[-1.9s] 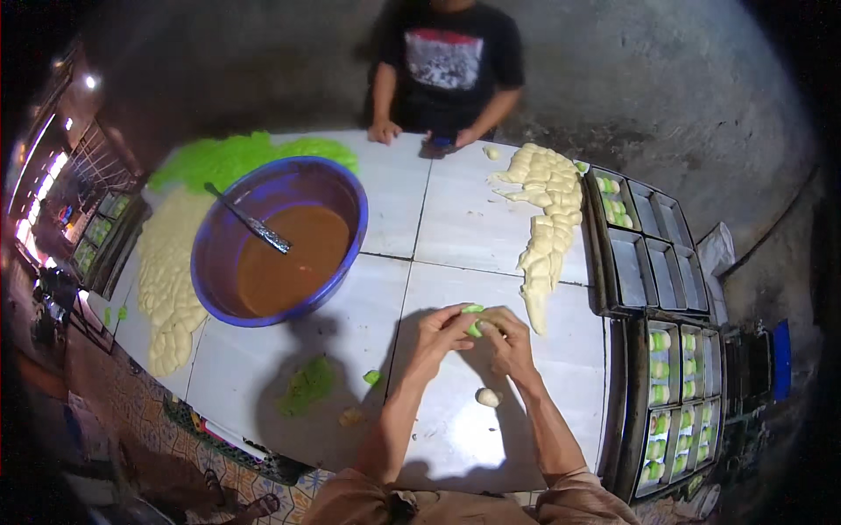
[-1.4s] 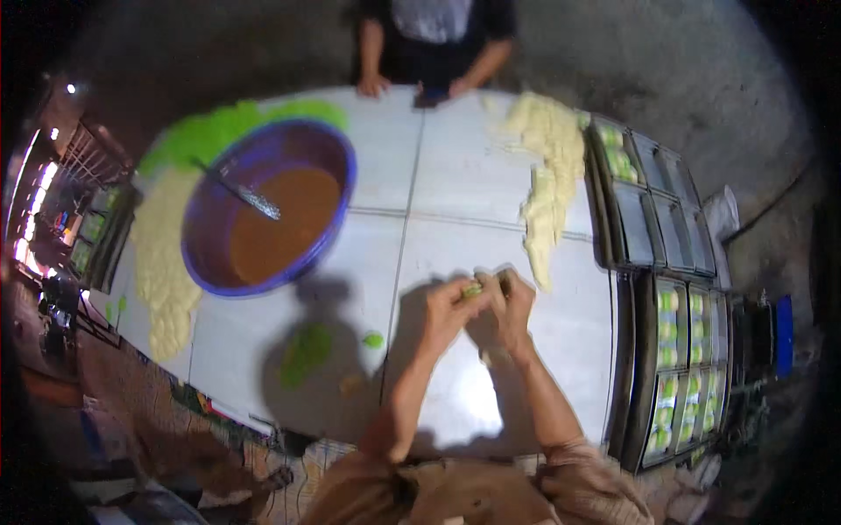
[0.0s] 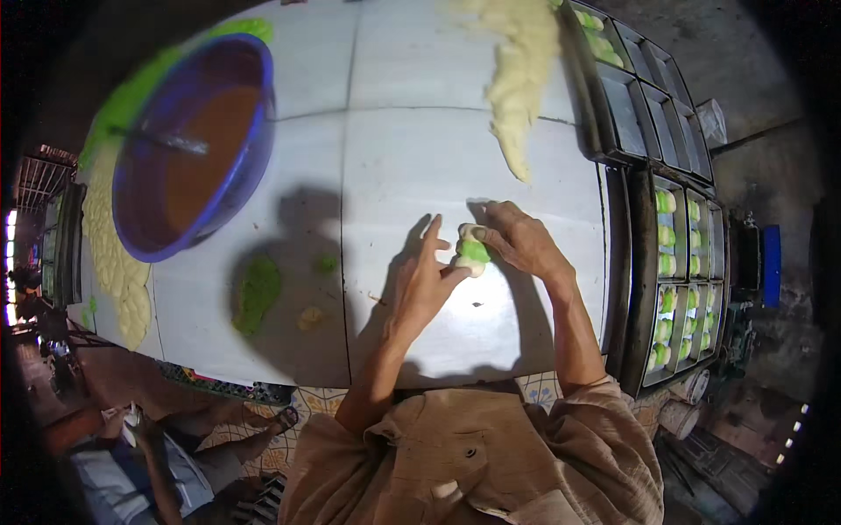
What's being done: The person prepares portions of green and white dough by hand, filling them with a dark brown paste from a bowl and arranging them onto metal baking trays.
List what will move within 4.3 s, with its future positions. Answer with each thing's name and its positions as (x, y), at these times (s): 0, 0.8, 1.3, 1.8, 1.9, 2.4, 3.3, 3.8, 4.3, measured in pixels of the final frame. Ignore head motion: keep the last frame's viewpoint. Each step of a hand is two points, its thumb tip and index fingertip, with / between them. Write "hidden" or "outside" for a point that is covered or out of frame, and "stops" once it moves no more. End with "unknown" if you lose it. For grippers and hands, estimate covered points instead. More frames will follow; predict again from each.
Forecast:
green dough ball: (473, 251) (672, 240) (705, 227) hidden hidden hidden hidden hidden hidden
white dough ball: (469, 266) (689, 268) hidden hidden hidden hidden hidden hidden hidden
white dough ball: (469, 232) (687, 242) (702, 222) hidden hidden hidden hidden hidden hidden
flat strip of green dough: (256, 294) (256, 294) (256, 294) (256, 294) (256, 294) (256, 294) (276, 278) (281, 282) (264, 292)
left hand: (468, 271)/(436, 218) (438, 260)/(425, 217) (512, 276)/(501, 243) (547, 288)/(531, 261) (543, 289)/(527, 256) (423, 286)/(403, 257) (273, 280)/(245, 251) (268, 277)/(266, 271) (253, 288)/(241, 271)
right hand: (479, 231)/(484, 205) (684, 250)/(688, 238) (716, 212)/(708, 219) (707, 237)/(711, 229) (724, 230)/(727, 218) (609, 174)/(602, 155) (272, 268)/(265, 253) (278, 270)/(278, 258) (280, 255)/(276, 240)

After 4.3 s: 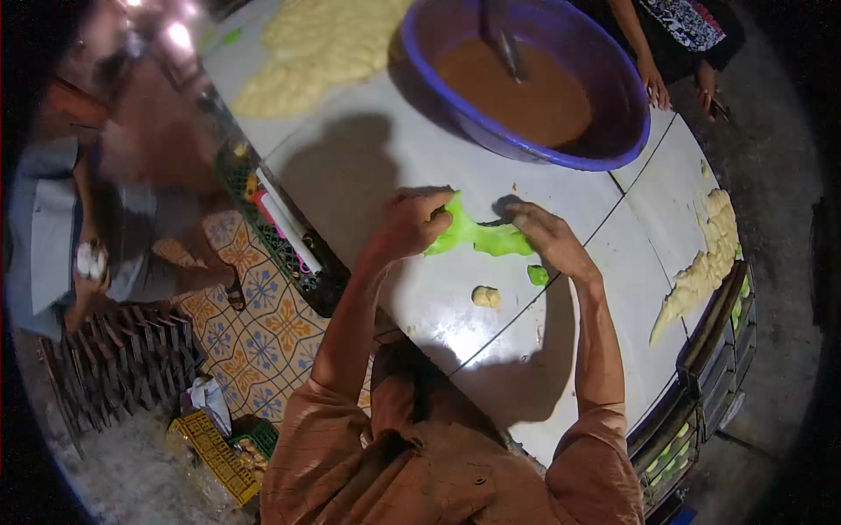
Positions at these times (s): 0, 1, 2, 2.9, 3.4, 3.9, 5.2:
green dough ball: (506, 239) (525, 233) (573, 258) (578, 121) (536, 137) (627, 227) (612, 338)
left hand: (448, 216)/(446, 189) (519, 251)/(519, 191) (562, 262)/(554, 232) (544, 258)/(537, 219) (499, 253)/(499, 230) (582, 218)/(589, 219) (585, 325)/(589, 321)
right hand: (514, 229)/(512, 212) (517, 235)/(515, 225) (575, 250)/(569, 234) (563, 118)/(560, 116) (521, 137)/(524, 142) (624, 200)/(614, 192) (601, 326)/(608, 324)

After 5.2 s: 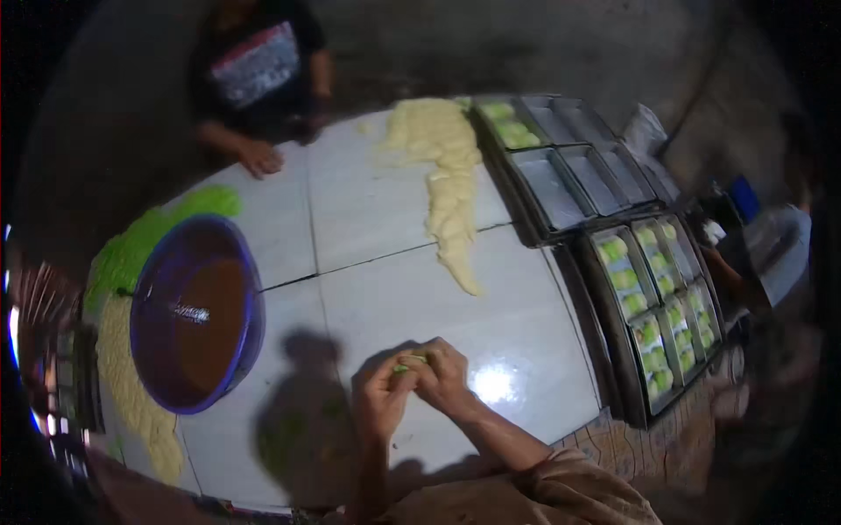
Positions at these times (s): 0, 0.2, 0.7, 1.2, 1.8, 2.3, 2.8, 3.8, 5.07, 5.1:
green dough ball: (411, 362) (398, 396) (404, 412) (411, 427) stops
long strip of white dough: (453, 234) (453, 234) (453, 234) (453, 234) (443, 226) (442, 222) (440, 225) (487, 311) (498, 319) (499, 319)
small white dough piece: hidden hidden hidden hidden hidden hidden hidden (491, 255) (521, 250) (521, 248)
left hand: (400, 371)/(403, 361) (405, 385)/(402, 378) (419, 421)/(409, 411) (416, 376)/(386, 361) (428, 182)/(404, 175) (437, 208)/(415, 186) (445, 232)/(411, 207) (467, 329)/(447, 305) (514, 269)/(502, 269) (514, 269)/(503, 269)
right hand: (402, 362)/(404, 354) (393, 356)/(393, 345) (339, 222)/(350, 217) (463, 213)/(474, 220) (436, 171)/(450, 171) (460, 189)/(468, 182) (443, 188)/(448, 190) (517, 276)/(532, 255) (518, 257)/(518, 252) (520, 255)/(521, 247)

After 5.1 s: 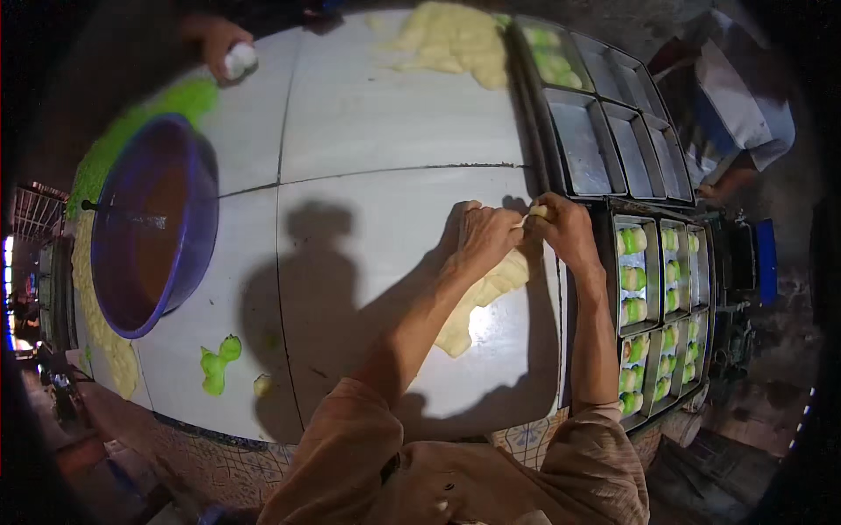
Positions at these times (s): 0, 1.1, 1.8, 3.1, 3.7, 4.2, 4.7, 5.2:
long strip of white dough: (486, 286) (457, 294) (444, 301) stops
small white dough piece: (537, 211) (537, 245) (394, 265) (206, 247) (166, 275) (252, 290) (288, 308) (325, 323)
left hand: (522, 233)/(509, 228) (513, 238)/(504, 214) (386, 286)/(362, 251) (239, 347)/(236, 331) (207, 326)/(209, 305) (241, 313)/(247, 298) (264, 296)/(272, 284) (304, 319)/(315, 303)
right hand: (534, 219)/(537, 211) (546, 234)/(539, 221) (382, 265)/(387, 259) (200, 257)/(199, 248) (140, 272)/(149, 273) (247, 321)/(236, 285) (280, 329)/(278, 306) (303, 321)/(311, 310)

